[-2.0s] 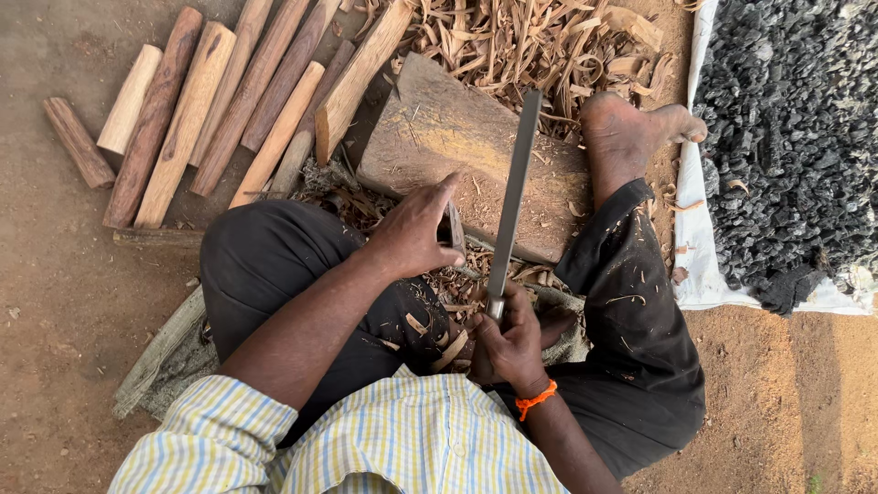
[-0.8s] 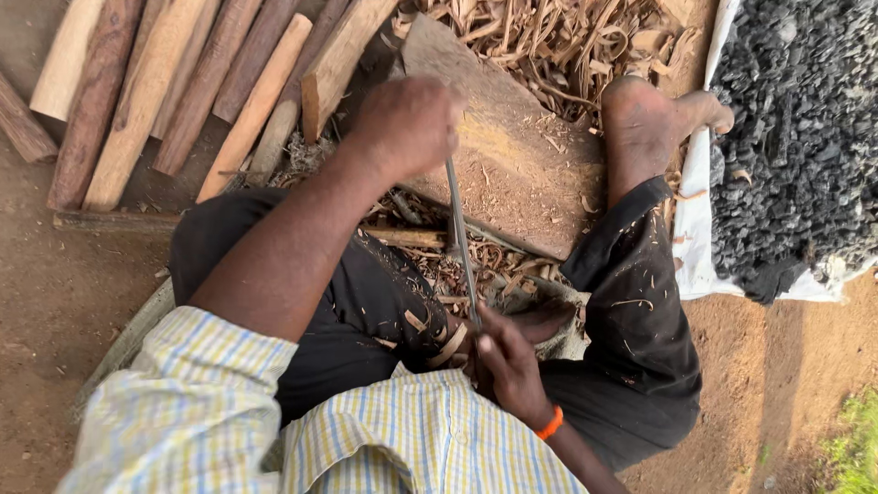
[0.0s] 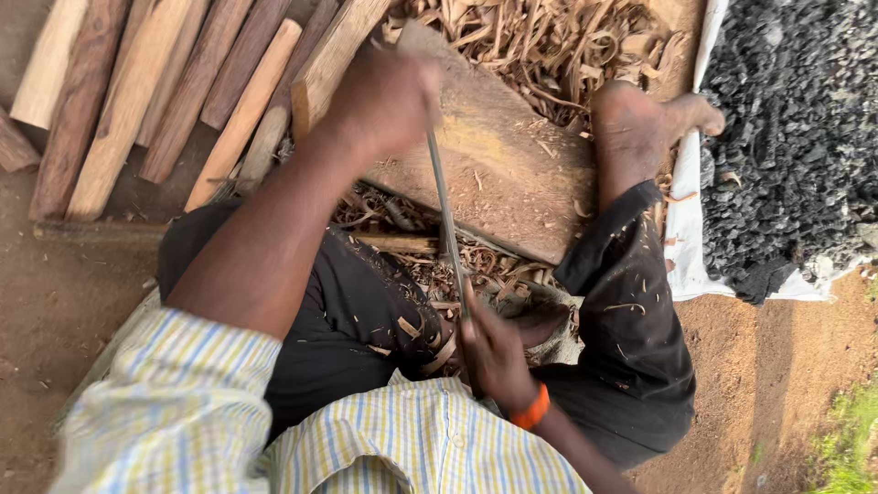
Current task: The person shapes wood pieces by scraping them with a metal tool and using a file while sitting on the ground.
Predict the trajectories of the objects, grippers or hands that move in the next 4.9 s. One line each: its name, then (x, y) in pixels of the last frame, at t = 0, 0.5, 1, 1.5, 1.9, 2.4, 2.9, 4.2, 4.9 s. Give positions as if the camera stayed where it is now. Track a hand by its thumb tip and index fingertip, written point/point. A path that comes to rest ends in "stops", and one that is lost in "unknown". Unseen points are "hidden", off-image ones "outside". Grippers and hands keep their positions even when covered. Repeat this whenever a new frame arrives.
long flat metal file with wooden handle: (449, 231) (455, 247) (490, 227) (627, 368) (586, 366) (598, 367) (573, 326) (552, 323) (535, 301)
left hand: (429, 104)/(422, 109) (442, 107)/(435, 112) (419, 42)/(406, 24) (449, 374)/(459, 334) (500, 328)/(487, 300) (463, 355)/(480, 358) (533, 327)/(531, 325) (404, 238)/(416, 255) unknown
right hand: (465, 327)/(470, 285) (467, 351)/(473, 306) (482, 316)/(505, 262) (573, 419)/(609, 375) (545, 416)/(582, 377) (544, 419)/(579, 387) (519, 377)/(558, 351) (503, 364)/(529, 329) (529, 347)/(556, 311)

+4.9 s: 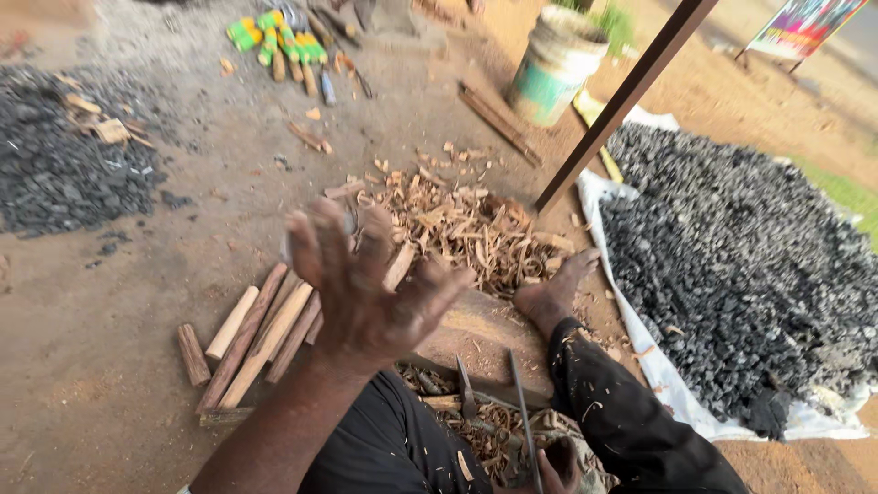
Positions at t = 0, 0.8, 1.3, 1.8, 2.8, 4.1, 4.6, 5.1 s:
long flat metal file with wooden handle: (527, 432) (533, 370) (456, 391) (441, 372) (440, 384) (436, 367) (434, 373) (462, 400)
left hand: (472, 265)/(428, 261) (458, 314)/(439, 286) (429, 315)/(422, 316) (398, 288)/(395, 286) (405, 298)/(407, 307) (390, 284)/(394, 292) (379, 287)/(380, 297) (426, 322)/(419, 309)
right hand: (541, 475)/(549, 437) (540, 443)/(543, 391) (485, 446)/(473, 411) (473, 432)/(470, 406) (480, 452)/(471, 415) (465, 422)/(461, 391) (470, 435)/(465, 406) (489, 456)/(479, 421)

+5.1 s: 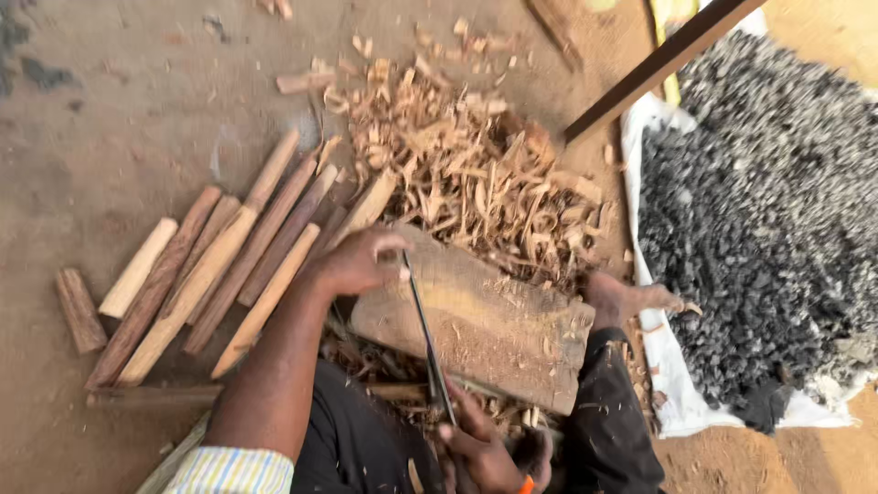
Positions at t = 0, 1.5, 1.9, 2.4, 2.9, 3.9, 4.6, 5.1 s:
long flat metal file with wooden handle: (432, 361) (429, 381) (416, 350) (421, 359) (424, 368) (428, 381) (406, 314) (403, 307)
left hand: (413, 268)/(409, 247) (391, 289)/(387, 293) (386, 269)/(382, 266) (385, 274)/(382, 275) (388, 288)/(389, 287) (389, 288)/(385, 291) (369, 230)/(363, 231) (374, 223)/(356, 213)
right hand: (445, 423)/(444, 379) (456, 469)/(452, 426) (443, 433)/(442, 389) (455, 438)/(451, 399) (448, 451)/(450, 404) (454, 453)/(450, 407) (438, 379)/(432, 348) (437, 373)/(430, 344)

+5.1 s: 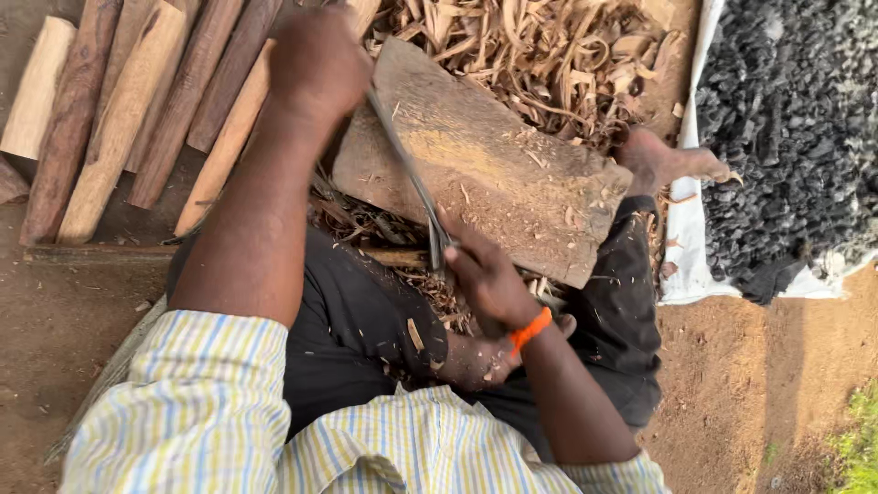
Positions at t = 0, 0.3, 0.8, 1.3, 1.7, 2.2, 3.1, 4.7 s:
long flat metal file with wooden handle: (417, 182) (445, 244) (449, 261) (556, 260) (546, 285) (553, 269) (611, 290) (603, 280)
left hand: (381, 67)/(358, 52) (406, 156)/(412, 132) (410, 167)/(400, 167) (419, 251)/(406, 245) (458, 318)/(484, 302) (473, 292)/(477, 281) (481, 327)/(452, 289) (561, 234)/(569, 216)
right hand: (454, 261)/(447, 227) (467, 318)/(465, 274) (470, 356)/(471, 314) (547, 336)/(559, 291) (546, 345)/(543, 303) (544, 332)/(542, 292) (596, 337)/(599, 294) (585, 330)/(590, 288)

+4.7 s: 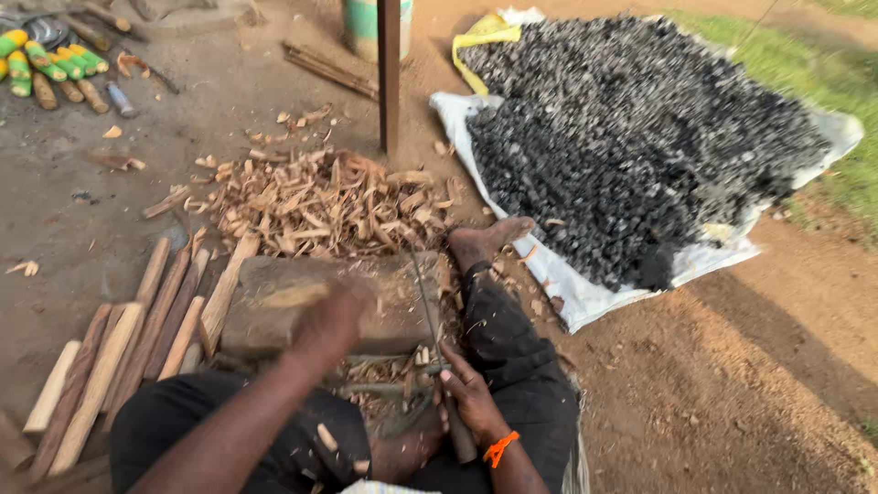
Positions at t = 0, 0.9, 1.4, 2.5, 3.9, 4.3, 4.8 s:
long flat metal file with wooden handle: (434, 332) (307, 381) (284, 358) (316, 390) (313, 404) (296, 395) (306, 414)
left hand: (359, 321)/(356, 309) (265, 311)/(257, 314) (235, 295)/(234, 298) (273, 337)/(270, 336) (266, 351)/(262, 354) (245, 338)/(243, 341) (242, 350)/(238, 351)
right hand: (443, 372)/(442, 344) (345, 436)/(338, 399) (319, 412)/(321, 380) (352, 456)/(343, 417) (360, 471)/(347, 427) (329, 446)/(314, 397) (352, 479)/(339, 431)

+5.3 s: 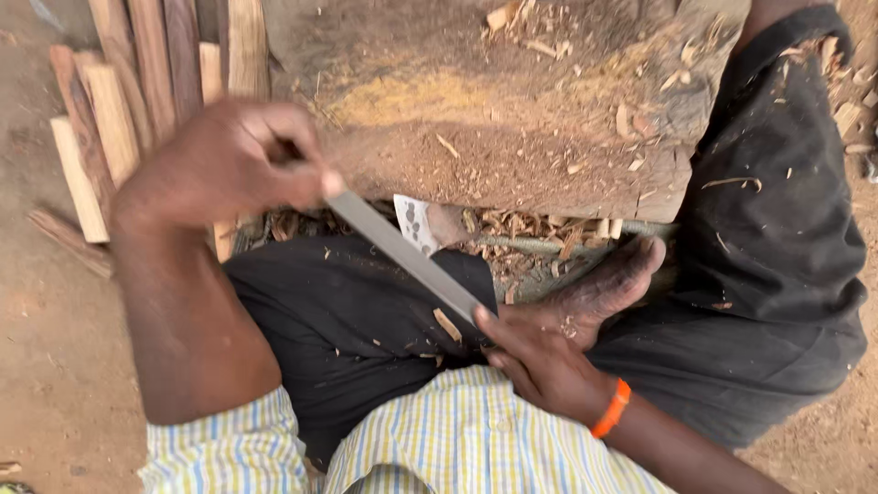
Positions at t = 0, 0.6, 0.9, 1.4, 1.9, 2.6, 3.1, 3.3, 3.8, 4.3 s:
long flat metal file with wooden handle: (423, 269) (363, 171) (428, 258) (404, 220) (387, 179) (433, 248) (439, 257) (394, 170) (379, 157) (392, 156)
left hand: (318, 180)/(304, 177) (266, 58)/(263, 63) (324, 157)/(315, 154) (314, 116)/(308, 119) (303, 77)/(295, 76) (338, 122)/(330, 127) (335, 129)/(331, 133) (302, 58)/(299, 59) (280, 36)/(278, 42) (297, 27)/(289, 34)
right hand: (480, 350)/(466, 293) (448, 297)/(441, 240) (474, 333)/(464, 277) (461, 317)/(452, 257) (460, 293)/(450, 238) (482, 335)/(473, 268) (487, 342)/(477, 277) (469, 286)/(453, 216) (457, 274)/(440, 202) (463, 281)/(452, 206)

